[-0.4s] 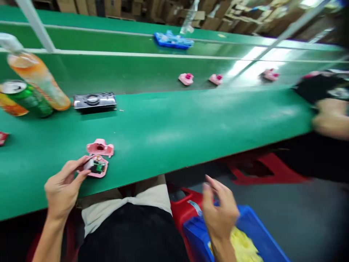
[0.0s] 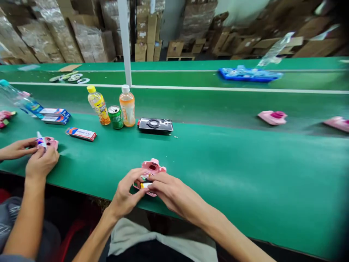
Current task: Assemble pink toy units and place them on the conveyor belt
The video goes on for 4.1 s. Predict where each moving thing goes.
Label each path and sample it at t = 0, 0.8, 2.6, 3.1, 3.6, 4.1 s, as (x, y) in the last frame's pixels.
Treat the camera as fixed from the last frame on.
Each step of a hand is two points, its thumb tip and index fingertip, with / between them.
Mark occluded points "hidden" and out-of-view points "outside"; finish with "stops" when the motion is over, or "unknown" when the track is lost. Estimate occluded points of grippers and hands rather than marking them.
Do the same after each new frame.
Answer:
pink toy camera: (149, 178) (149, 174) (152, 202) hidden (160, 161) (183, 159)
left hand: (146, 186)/(146, 170) (140, 185)/(147, 180) (141, 197)/(146, 189) (134, 166)/(140, 151) (134, 146)/(143, 137) (147, 147)/(150, 139)
right hand: (148, 189)/(141, 191) (157, 197)/(149, 193) (127, 157)/(148, 161) (156, 170)/(150, 171) (158, 146)/(167, 151) (161, 152)/(160, 153)

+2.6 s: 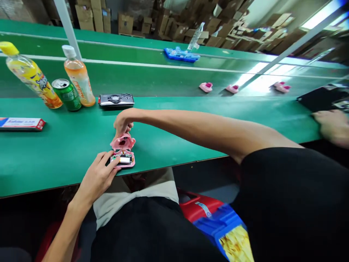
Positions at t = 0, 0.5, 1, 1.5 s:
pink toy camera: (123, 152) (122, 134) (114, 119) (125, 115)
left hand: (118, 167)/(122, 160) (103, 137)/(106, 124) (98, 117)/(106, 108) (113, 117)/(114, 112)
right hand: (95, 136)/(118, 135) (124, 132)/(119, 135) (122, 109)/(132, 116) (126, 119)/(126, 121)

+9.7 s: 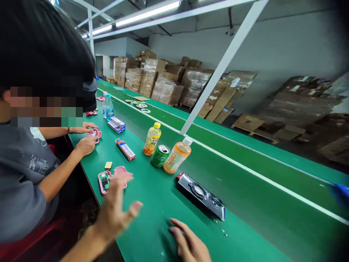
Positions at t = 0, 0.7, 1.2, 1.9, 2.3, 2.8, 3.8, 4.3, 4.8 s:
pink toy camera: (112, 180) (164, 261) (158, 259) (158, 259) (158, 259) (158, 259) (158, 259) (166, 259) (159, 248)
left hand: (145, 204)/(138, 179) (142, 226)/(146, 215) (160, 234)/(157, 224) (155, 227)/(156, 226) (154, 222)/(159, 214) (150, 219)/(154, 207) (149, 209)/(151, 208) (156, 258)/(161, 243) outside/(160, 255)

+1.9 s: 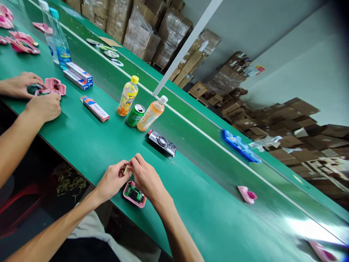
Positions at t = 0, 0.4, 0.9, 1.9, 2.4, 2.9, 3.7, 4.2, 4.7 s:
pink toy camera: (135, 192) (135, 192) (135, 192) (135, 192) (141, 187) (137, 183) stops
left hand: (133, 171)/(134, 170) (132, 168)/(135, 162) (128, 167)/(131, 158) (128, 160)/(129, 159) (135, 189)/(137, 179) (134, 192)/(137, 187) (131, 197)/(142, 186) (128, 185)/(133, 184) (126, 186)/(131, 187)
right hand: (131, 167)/(130, 169) (132, 163)/(129, 164) (129, 160)/(125, 165) outside outside outside (134, 201)/(132, 190) (134, 199)/(134, 191) (132, 196)/(129, 194)

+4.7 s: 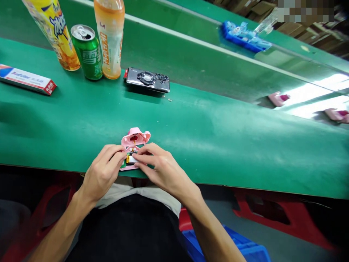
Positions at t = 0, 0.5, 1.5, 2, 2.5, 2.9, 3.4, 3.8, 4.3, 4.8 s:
pink toy camera: (133, 150) (135, 150) (144, 170) hidden (129, 121) (148, 115) (154, 120) (145, 141) (199, 69) (273, 12)
pink toy camera: (51, 134) (51, 134) (51, 134) (51, 134) (51, 134) (51, 134) (51, 134) (51, 134) (62, 133) (146, 152)
left hand: (123, 157)/(129, 155) (128, 168)/(131, 158) (131, 170)/(135, 162) unknown
right hand: (136, 162)/(131, 162) (134, 168)/(129, 158) (112, 140)/(130, 138) (144, 134)/(128, 127) (125, 122)/(131, 128) (154, 115)/(140, 120) (153, 125)/(157, 119) (153, 141)/(155, 139) (195, 63)/(204, 71) (161, 142)/(154, 134)

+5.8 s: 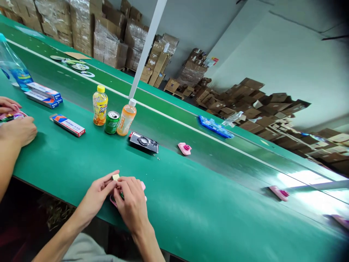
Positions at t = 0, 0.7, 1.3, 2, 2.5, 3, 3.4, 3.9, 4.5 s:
pink toy camera: (127, 194) (127, 194) (127, 194) (127, 194) (128, 201) (125, 201) stops
left hand: (117, 178)/(119, 171) (117, 180)/(121, 173) (114, 175)/(120, 173) (119, 181)/(115, 172) (123, 214)/(140, 200) (113, 208)/(124, 192) (113, 204)/(120, 203) (115, 216)/(121, 205) (114, 209)/(121, 203)
right hand: (118, 186)/(115, 187) (118, 177)/(117, 179) (114, 183)/(112, 186) unknown

